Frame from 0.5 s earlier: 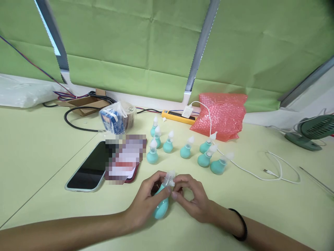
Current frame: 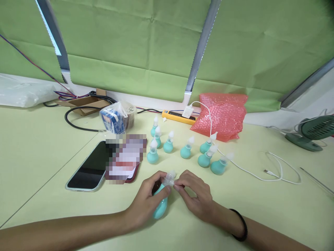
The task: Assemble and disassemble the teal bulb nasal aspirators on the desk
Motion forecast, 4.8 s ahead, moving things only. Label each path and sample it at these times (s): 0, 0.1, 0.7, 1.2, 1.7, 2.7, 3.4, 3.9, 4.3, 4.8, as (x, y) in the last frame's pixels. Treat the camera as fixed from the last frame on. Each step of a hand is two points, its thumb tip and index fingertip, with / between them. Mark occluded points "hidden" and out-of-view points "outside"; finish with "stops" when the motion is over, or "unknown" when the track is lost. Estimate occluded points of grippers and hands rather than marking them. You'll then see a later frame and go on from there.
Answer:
teal aspirator bulb: (161, 207) (161, 207) (162, 200) (159, 197) (164, 205) (170, 211) (167, 211) (158, 175) stops
clear plastic aspirator neck: (170, 179) (170, 179) (165, 177) (166, 178) (178, 195) (180, 209) (185, 192) (182, 178) stops
tiny translucent valve plug: (173, 184) (174, 186) (178, 175) (180, 169) (177, 171) (177, 171) (177, 171) hidden hidden hidden
left hand: (172, 185)/(172, 186) (172, 186)/(173, 187) (168, 181)/(171, 178) (168, 180)/(170, 188) (175, 207)/(185, 185) (179, 217)/(178, 213) (177, 214)/(181, 204) (162, 178)/(166, 169) (163, 178)/(165, 167) (162, 177)/(167, 164)
right hand: (179, 185)/(175, 189) (180, 187)/(177, 190) (186, 164)/(185, 166) (183, 169)/(181, 169) (170, 206)/(177, 206) (174, 198)/(187, 214) (181, 181)/(193, 194) (177, 176)/(183, 178) (176, 176)/(181, 175) (176, 176)/(181, 174)

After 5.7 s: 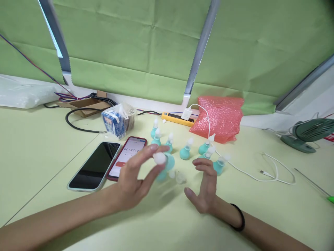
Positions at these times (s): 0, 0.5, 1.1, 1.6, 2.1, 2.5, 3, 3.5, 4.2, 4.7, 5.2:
teal aspirator bulb: (168, 162) (188, 205) (185, 208) (186, 211) (186, 210) (181, 208) (181, 204) (185, 203) (186, 198) (187, 199) (187, 200)
clear plastic aspirator neck: (163, 160) (182, 201) (174, 202) (174, 204) (174, 204) (176, 190) (178, 185) (177, 184) (176, 177) (175, 177) (174, 179)
white silicone nozzle tip: (159, 158) (177, 197) (163, 159) (153, 160) stops
tiny translucent valve plug: hidden hidden hidden hidden hidden (171, 188) (172, 185) (173, 185) (172, 180) (171, 178) (170, 181)
left hand: (160, 168)/(157, 146) (177, 207)/(192, 191) (164, 163)/(167, 152) (154, 163)/(157, 160) (153, 160)/(156, 158) (160, 159)/(165, 155) (179, 192)/(181, 194) (174, 189)/(175, 196) (169, 183)/(171, 182) (165, 193)/(171, 188) (167, 188)/(166, 189)
right hand: (187, 187)/(196, 169) (179, 210)/(176, 197) (175, 213)/(179, 214) (175, 215)/(178, 215) (175, 215)/(179, 214) (180, 199)/(178, 206) (183, 190)/(178, 203) (182, 179)/(174, 203) (181, 172)/(176, 196) (180, 173)/(176, 197) (179, 174)/(176, 199)

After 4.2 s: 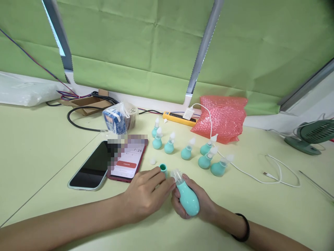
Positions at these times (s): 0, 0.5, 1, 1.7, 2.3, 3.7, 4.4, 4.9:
teal aspirator bulb: (188, 199) (189, 200) (189, 202) (190, 200) (191, 201) (184, 227) (191, 225) (186, 202)
clear plastic aspirator neck: (177, 178) (177, 178) (176, 180) (176, 179) (178, 179) (170, 226) (159, 171) (159, 159)
tiny translucent valve plug: (174, 181) (173, 179) (171, 181) (174, 183) (173, 182) (170, 191) stops
left hand: (171, 184)/(173, 183) (167, 194)/(173, 189) (168, 189)/(168, 190) (176, 192)/(176, 183) (169, 202)/(172, 194) (185, 237)/(170, 229) (171, 169)/(158, 181) (152, 153)/(157, 146)
right hand: (183, 173)/(178, 197) (182, 174)/(177, 198) (181, 175)/(178, 200) (181, 174)/(181, 200) (183, 176)/(179, 200) (177, 230)/(178, 232) (179, 231)/(182, 228) (182, 204)/(181, 198)

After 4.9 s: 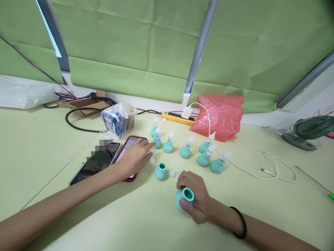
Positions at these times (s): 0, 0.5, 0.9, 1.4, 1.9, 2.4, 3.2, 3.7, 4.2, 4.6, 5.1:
teal aspirator bulb: (161, 172) (161, 172) (163, 168) (193, 159) (213, 180) (209, 174) (213, 168) (213, 168) (212, 168) stops
teal aspirator bulb: (184, 199) (186, 193) (198, 184) (215, 181) (237, 183) (233, 179) (231, 177) (231, 176) (229, 175) stops
clear plastic aspirator neck: (158, 158) (158, 152) (161, 145) hidden hidden hidden hidden (176, 152) (179, 150) (190, 152) (190, 152)
left hand: (151, 152)/(155, 145) (152, 153)/(157, 150) (168, 170)/(170, 157) (194, 164)/(195, 148) (214, 187)/(219, 162) (167, 153)/(165, 150) (170, 184)/(173, 183) (164, 157)/(170, 154) (164, 153)/(169, 156) (167, 162)/(163, 160) (173, 150)/(169, 158)
right hand: (181, 201)/(180, 195) (183, 191)/(183, 188) (198, 176)/(195, 178) (211, 176)/(207, 180) (225, 182)/(223, 174) (210, 184)/(212, 165) (214, 173)/(212, 166) stops

